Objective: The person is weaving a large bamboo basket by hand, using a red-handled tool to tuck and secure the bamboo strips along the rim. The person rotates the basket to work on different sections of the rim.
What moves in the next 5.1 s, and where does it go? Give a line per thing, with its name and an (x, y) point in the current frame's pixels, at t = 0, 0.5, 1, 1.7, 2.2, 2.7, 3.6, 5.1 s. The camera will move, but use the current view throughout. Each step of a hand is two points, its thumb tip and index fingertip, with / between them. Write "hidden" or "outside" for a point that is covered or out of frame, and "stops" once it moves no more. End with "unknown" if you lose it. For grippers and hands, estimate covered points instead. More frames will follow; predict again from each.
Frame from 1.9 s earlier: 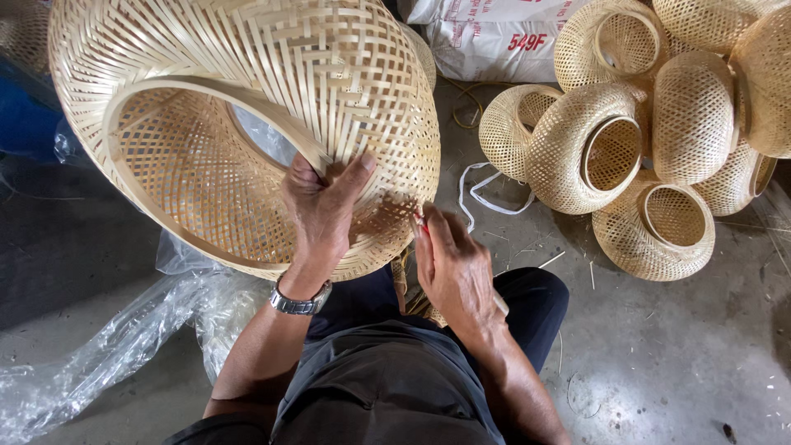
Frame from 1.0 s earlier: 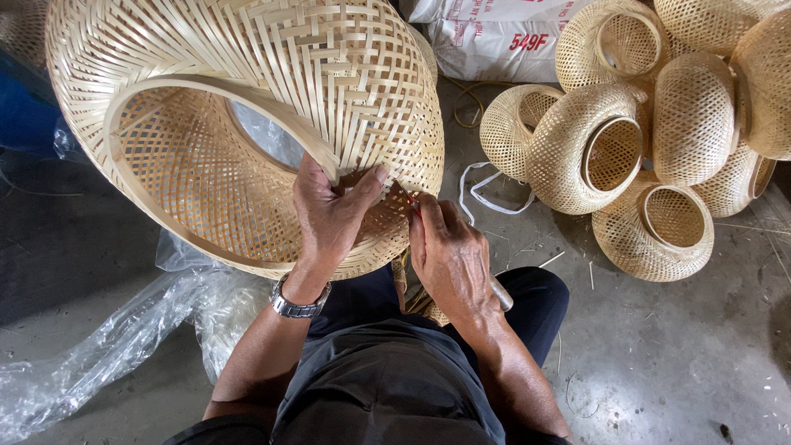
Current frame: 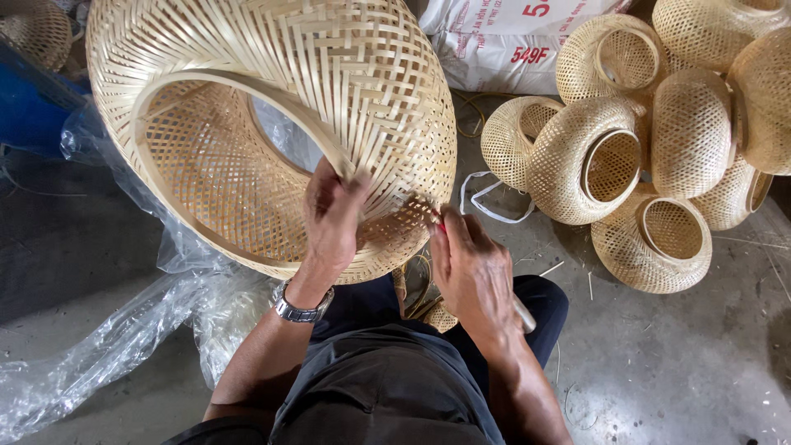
large woven bamboo basket: (272, 124) (268, 131) (255, 132) (241, 133) (240, 133) (245, 130) (246, 133) (261, 134)
red-handled knife tool: (441, 229) (428, 208) (438, 198) (433, 185) (432, 194) (443, 220) (432, 233) (425, 217)
left hand: (364, 174)/(365, 162) (386, 193)/(384, 164) (390, 196)/(386, 158) (407, 189)/(393, 154) (400, 187)/(386, 153) (347, 172)/(350, 152) (360, 171)/(357, 161) (383, 182)/(362, 147)
right hand: (443, 226)/(444, 215) (405, 207)/(405, 178) (441, 207)/(448, 200) (434, 192)/(456, 205) (432, 200)/(444, 205) (443, 225)/(440, 231) (424, 238)/(421, 232) (430, 225)/(433, 205)

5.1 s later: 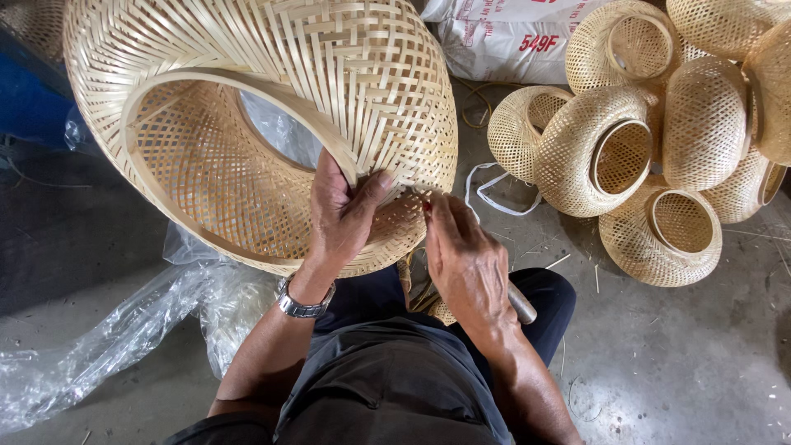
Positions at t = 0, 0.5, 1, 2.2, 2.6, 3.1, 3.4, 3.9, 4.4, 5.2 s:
large woven bamboo basket: (262, 124) (247, 125) (245, 123) (252, 122) (250, 121) (243, 123) (245, 123) (241, 124) (274, 113) (282, 113)
red-handled knife tool: (429, 210) (429, 213) (453, 242) (433, 212) (436, 209) (456, 236) (457, 237) (450, 219) (463, 213) (495, 199)
left hand: (387, 174)/(365, 138) (394, 178)/(370, 142) (403, 178)/(377, 148) (401, 175)/(373, 142) (405, 178)/(381, 144) (402, 169)/(376, 141) (405, 170)/(370, 135) (388, 162)/(366, 137) (366, 113)/(353, 116) (402, 144)/(381, 99)
right hand: (434, 218)/(437, 198) (429, 223)/(435, 196) (435, 221)/(438, 191) (440, 223)/(441, 203) (446, 225)/(453, 215) (436, 212)/(437, 186) (432, 209)/(433, 183) (446, 221)/(444, 214) (432, 207)/(454, 174) (475, 179)/(478, 157)

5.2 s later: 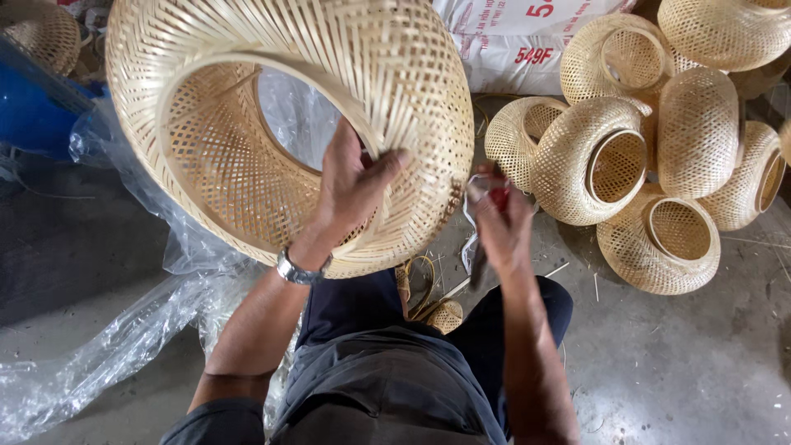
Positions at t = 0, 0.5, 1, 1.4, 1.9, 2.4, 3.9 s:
large woven bamboo basket: (289, 121) (342, 122) (341, 90) (354, 108) (345, 120) (326, 122) (320, 123)
red-handled knife tool: (494, 204) (543, 167) (516, 222) (463, 228) (447, 236) (430, 246) (448, 243)
left hand: (404, 150)/(383, 107) (366, 134)/(369, 95) (422, 107)/(399, 45) (419, 129)/(403, 82) (419, 147)/(405, 94) (413, 158)/(400, 125) (377, 156)/(383, 144)
right hand: (474, 185)/(477, 164) (506, 178)/(518, 121) (477, 201)/(498, 169) (440, 224)/(446, 193) (429, 240)/(432, 203) (422, 237)/(419, 210) (417, 230)/(430, 202)

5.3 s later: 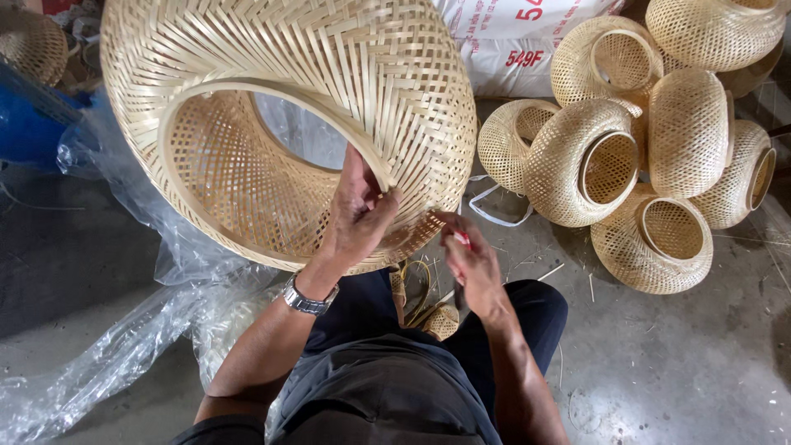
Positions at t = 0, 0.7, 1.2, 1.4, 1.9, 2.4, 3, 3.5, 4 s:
large woven bamboo basket: (289, 119) (306, 127) (308, 128) (310, 128) (306, 128) (293, 124) (278, 125) (281, 127) (293, 126)
red-handled knife tool: (461, 241) (443, 205) (434, 193) (432, 198) (432, 196) (422, 191) (408, 193) (407, 191) (466, 225)
left hand: (396, 189)/(359, 118) (398, 202)/(385, 150) (412, 201)/(403, 164) (413, 203)/(406, 165) (416, 206)/(403, 161) (415, 200)/(403, 159) (404, 208)/(389, 153) (402, 209)/(387, 146) (375, 179)/(381, 168)
right hand: (453, 236)/(440, 218) (436, 219)/(454, 186) (431, 212)/(448, 173) (432, 220)/(444, 180) (428, 215)/(436, 190) (422, 212)/(438, 181) (412, 218)/(423, 175) (420, 220)/(419, 179) (437, 211)/(452, 183)

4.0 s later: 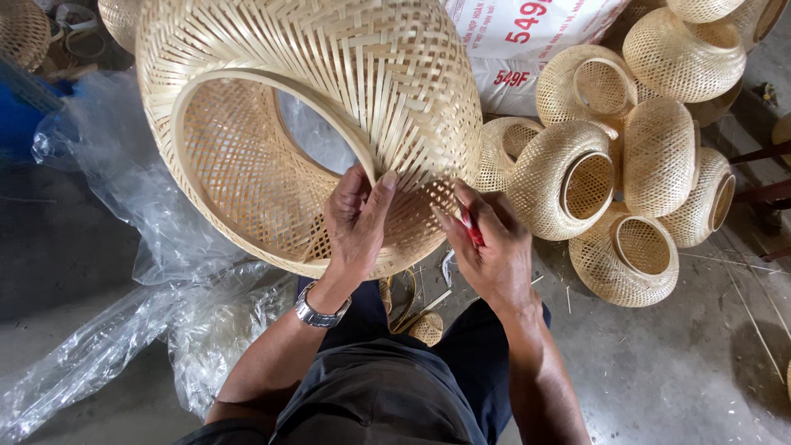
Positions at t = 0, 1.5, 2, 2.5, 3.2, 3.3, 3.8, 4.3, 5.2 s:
large woven bamboo basket: (309, 126) (428, 190) hidden hidden (412, 128) (402, 123) (370, 131) (370, 134) (358, 134)
red-handled knife tool: (472, 230) (402, 195) (443, 184) (407, 199) (565, 206) (554, 216) (481, 211) (474, 206) (467, 273)
right hand: (444, 215)/(459, 189) (389, 201)/(403, 178) (392, 196)/(393, 163) (478, 188)/(509, 141) (518, 200)/(551, 157) (507, 199)/(544, 162) (446, 215)/(456, 186) (447, 215)/(452, 185) (425, 263)/(444, 215)

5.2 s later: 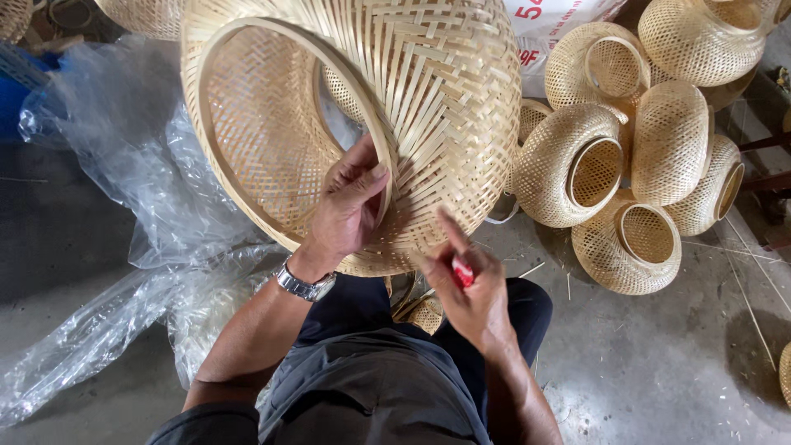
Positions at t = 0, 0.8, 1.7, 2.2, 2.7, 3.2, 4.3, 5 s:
large woven bamboo basket: (350, 121) (318, 120) (320, 116) (321, 109) (322, 108) (324, 110) (334, 112) (338, 112)
red-handled knife tool: (462, 271) (435, 260) (451, 246) (452, 238) (450, 213) (458, 195) (464, 217) (525, 165)
left hand: (384, 168)/(396, 130) (386, 178)/(389, 129) (414, 196)/(399, 136) (400, 178)/(399, 162) (403, 184)/(404, 159) (407, 185)/(407, 160) (411, 189)/(403, 186) (423, 187)/(419, 187)
right hand: (419, 259)/(441, 209) (399, 271)/(425, 196) (412, 242)/(440, 188) (417, 224)/(436, 174) (453, 198)/(435, 164) (439, 205)/(434, 170) (433, 210)/(427, 170) (459, 172)/(529, 97)

